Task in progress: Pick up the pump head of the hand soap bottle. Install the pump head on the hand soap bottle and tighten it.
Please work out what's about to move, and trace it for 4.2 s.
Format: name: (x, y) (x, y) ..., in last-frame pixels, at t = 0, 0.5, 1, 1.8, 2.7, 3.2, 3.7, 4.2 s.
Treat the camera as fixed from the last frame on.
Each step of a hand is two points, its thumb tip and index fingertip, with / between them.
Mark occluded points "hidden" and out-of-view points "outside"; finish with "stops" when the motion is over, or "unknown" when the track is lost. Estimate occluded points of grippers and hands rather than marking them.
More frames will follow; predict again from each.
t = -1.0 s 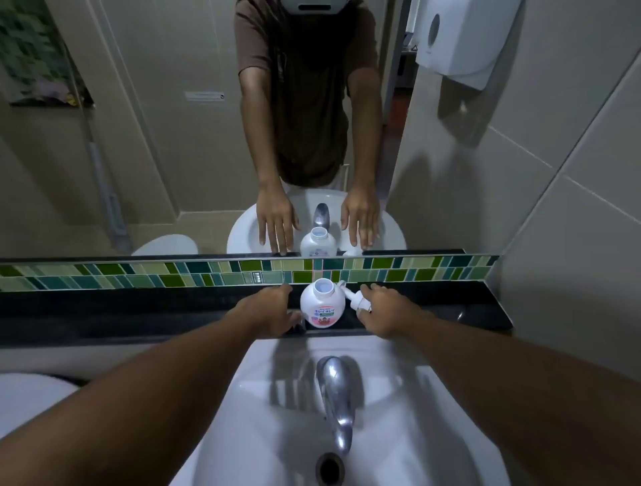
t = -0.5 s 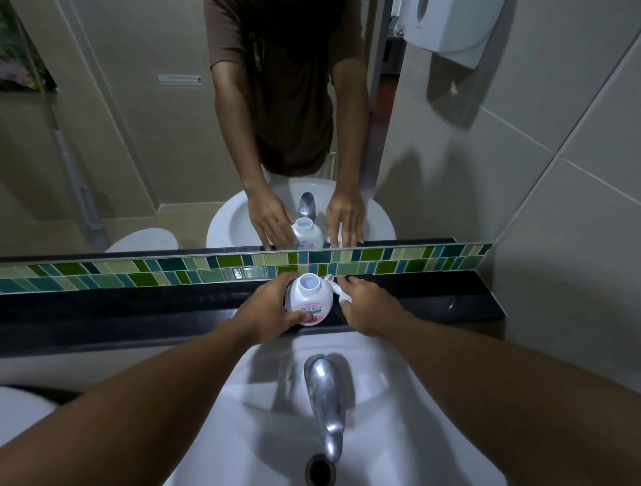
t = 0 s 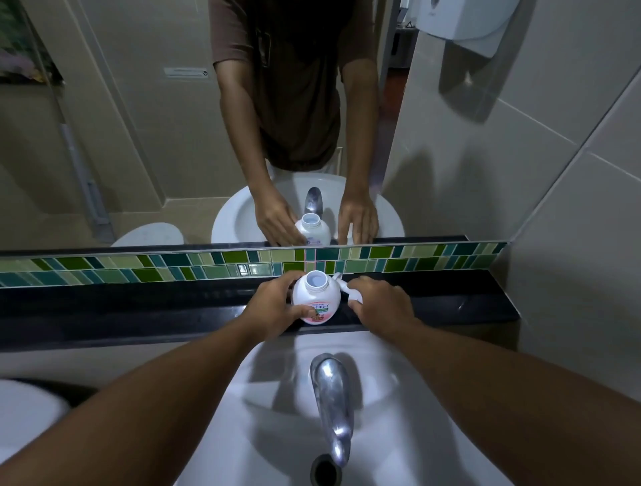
white soap pump head: (351, 292) (352, 226) (320, 227) (316, 271) stops
right hand: (351, 300)/(351, 287) (351, 245)/(364, 234) (309, 246)/(331, 242) (292, 290)/(319, 272) (300, 280)/(325, 274) (314, 279)/(316, 250) (298, 282)/(327, 279) (314, 285)/(315, 274)

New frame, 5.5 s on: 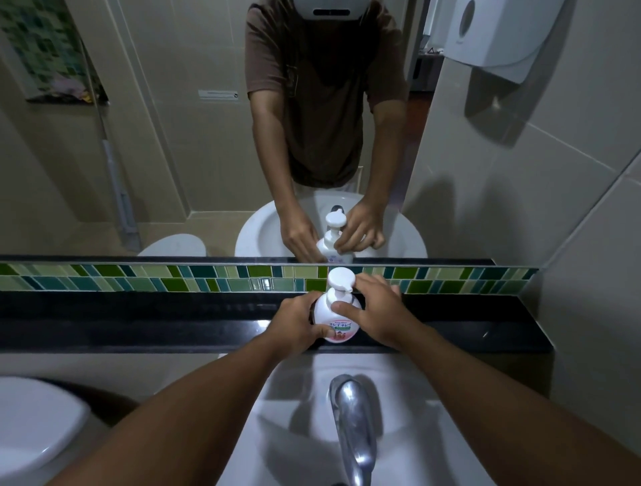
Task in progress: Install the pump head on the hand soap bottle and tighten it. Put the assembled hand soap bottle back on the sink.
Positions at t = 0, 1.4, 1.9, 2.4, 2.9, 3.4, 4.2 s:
right hand: (333, 302)/(340, 289) (320, 307)/(340, 288) (336, 282)/(345, 260) (335, 283)/(345, 262) (336, 325)/(362, 287) (344, 337)/(357, 295) (359, 342)/(369, 290)

